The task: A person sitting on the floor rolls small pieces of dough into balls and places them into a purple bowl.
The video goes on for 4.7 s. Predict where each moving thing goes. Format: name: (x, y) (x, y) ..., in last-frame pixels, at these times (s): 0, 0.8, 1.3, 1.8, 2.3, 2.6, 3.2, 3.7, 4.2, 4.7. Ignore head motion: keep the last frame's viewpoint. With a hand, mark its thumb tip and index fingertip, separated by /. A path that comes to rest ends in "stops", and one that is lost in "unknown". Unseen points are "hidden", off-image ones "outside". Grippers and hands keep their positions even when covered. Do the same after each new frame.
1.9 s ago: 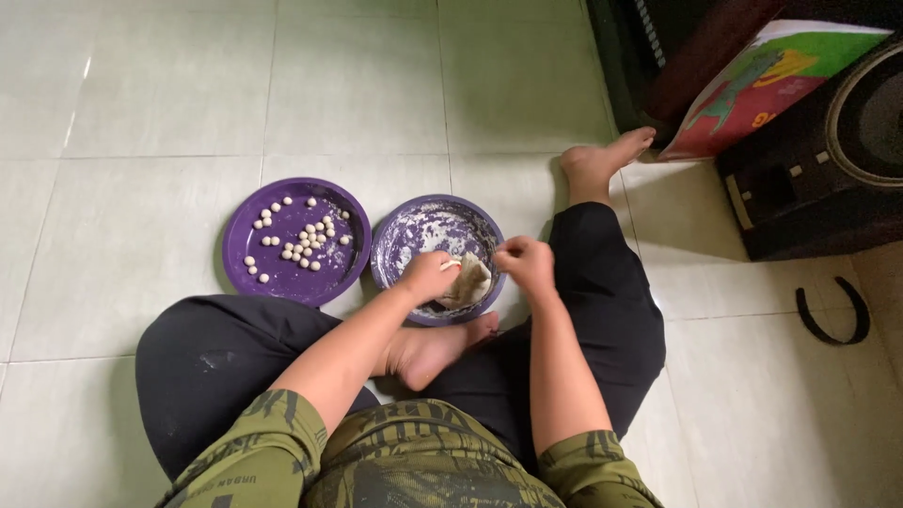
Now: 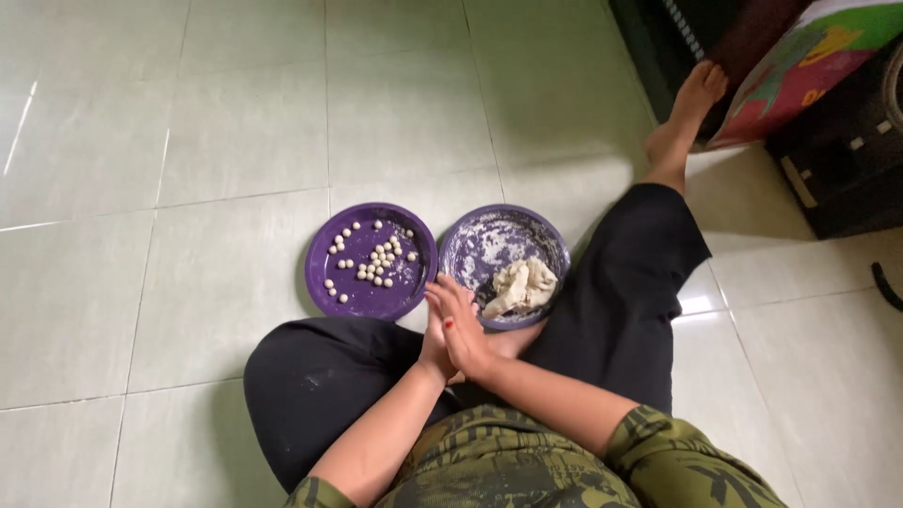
left hand: (453, 296)/(438, 274) (460, 290)/(449, 264) (450, 286)/(461, 252) (426, 286)/(436, 250) (442, 300)/(451, 259) (431, 296)/(442, 260) (457, 304)/(465, 266) (456, 299)/(460, 266) (443, 288)/(452, 256) (438, 288)/(445, 262)
right hand: (449, 322)/(428, 288) (524, 297)/(491, 253) (516, 319)/(473, 266) (509, 326)/(473, 274) (518, 315)/(485, 265) (515, 346)/(470, 282) unknown

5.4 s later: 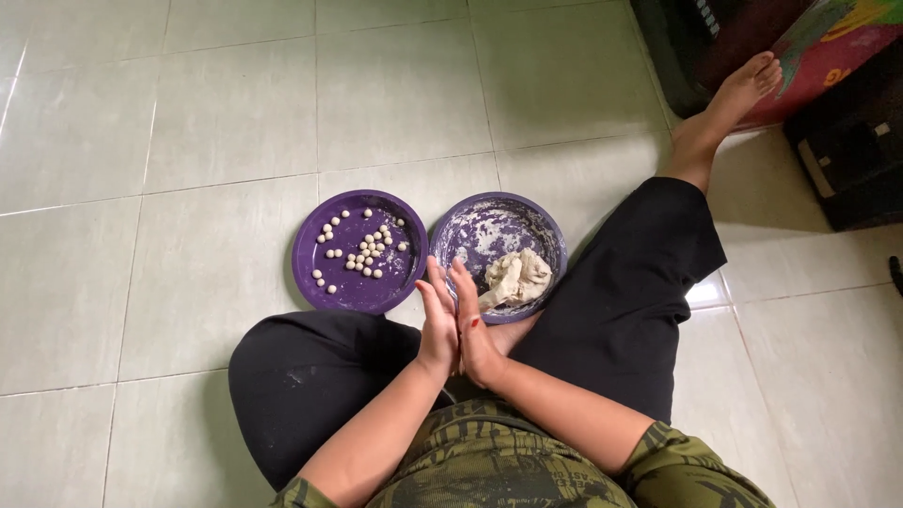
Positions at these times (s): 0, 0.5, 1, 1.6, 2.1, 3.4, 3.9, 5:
strip of dough: (499, 291) (499, 291) (491, 294) (468, 305) (461, 316) (451, 333) (449, 334) (527, 256)
left hand: (419, 282)/(431, 256) (430, 278)/(467, 282) (401, 269)/(398, 265) (473, 316)/(471, 300) (468, 310)/(473, 307) (468, 309)/(471, 316) (469, 306)/(470, 311) (525, 262)/(520, 240)
right hand: (463, 335)/(430, 279) (446, 305)/(437, 271) (511, 298)/(497, 277) (464, 317)/(466, 291) (485, 293)/(486, 286) (471, 321)/(467, 300) (470, 308)/(467, 296) (551, 241)/(543, 238)

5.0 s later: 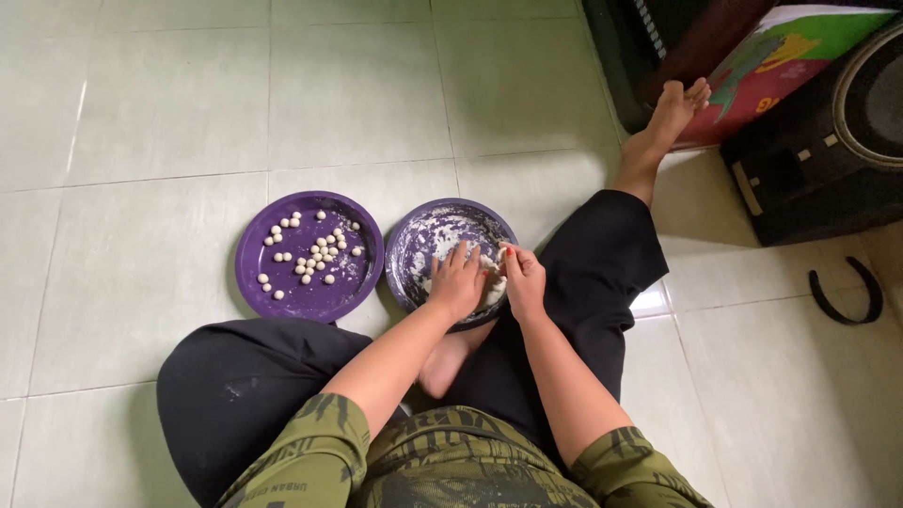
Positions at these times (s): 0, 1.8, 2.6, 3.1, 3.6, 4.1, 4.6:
strip of dough: (483, 264) (456, 280) stops
left hand: (482, 269)/(478, 247) (372, 290)/(410, 277) unknown
right hand: (508, 249)/(500, 246) (412, 318)/(377, 281) (414, 329)/(386, 292) (422, 320)/(400, 280) (438, 299)/(413, 262) (440, 299)/(414, 253) (438, 308)/(414, 259)

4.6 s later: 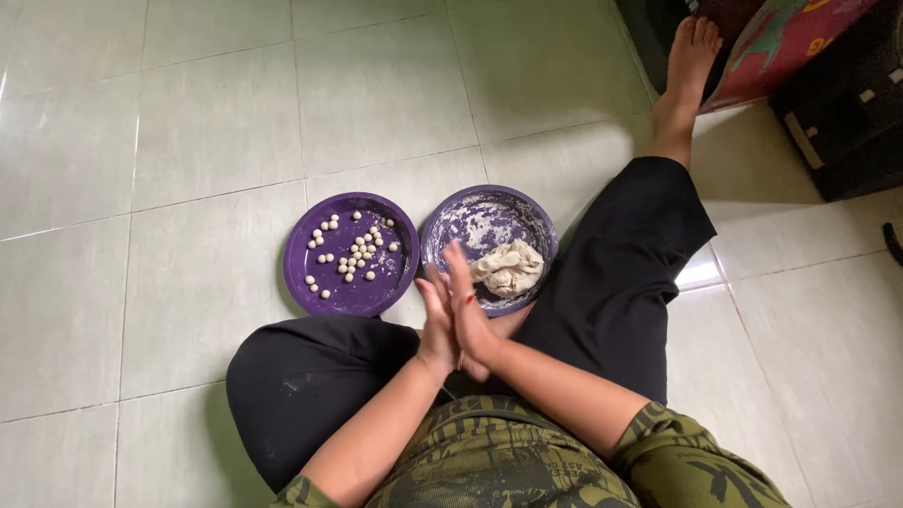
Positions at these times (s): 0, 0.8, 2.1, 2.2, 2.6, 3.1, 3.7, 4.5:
strip of dough: (492, 262) (492, 262) (482, 265) (482, 265) (483, 266) (463, 301) (446, 326) (478, 285)
small dough ball: hidden hidden (453, 300) (432, 286) (355, 269) (392, 248) stops
right hand: (475, 291)/(448, 246) (476, 280)/(462, 240) (448, 281)/(447, 245) (474, 275)/(472, 246) (511, 272)/(506, 253) (459, 317)/(456, 302) (462, 310)/(461, 294) (504, 252)/(505, 248)

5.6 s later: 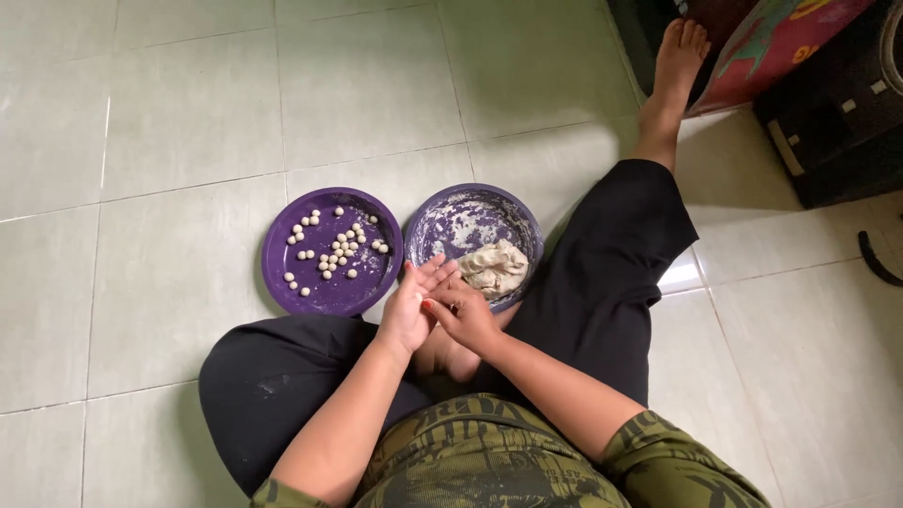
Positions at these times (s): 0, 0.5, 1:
left hand: (406, 262)/(440, 256) (400, 276)/(394, 268) (367, 266)/(418, 250)
right hand: (425, 301)/(422, 297) (408, 303)/(388, 269) (417, 305)/(392, 260)

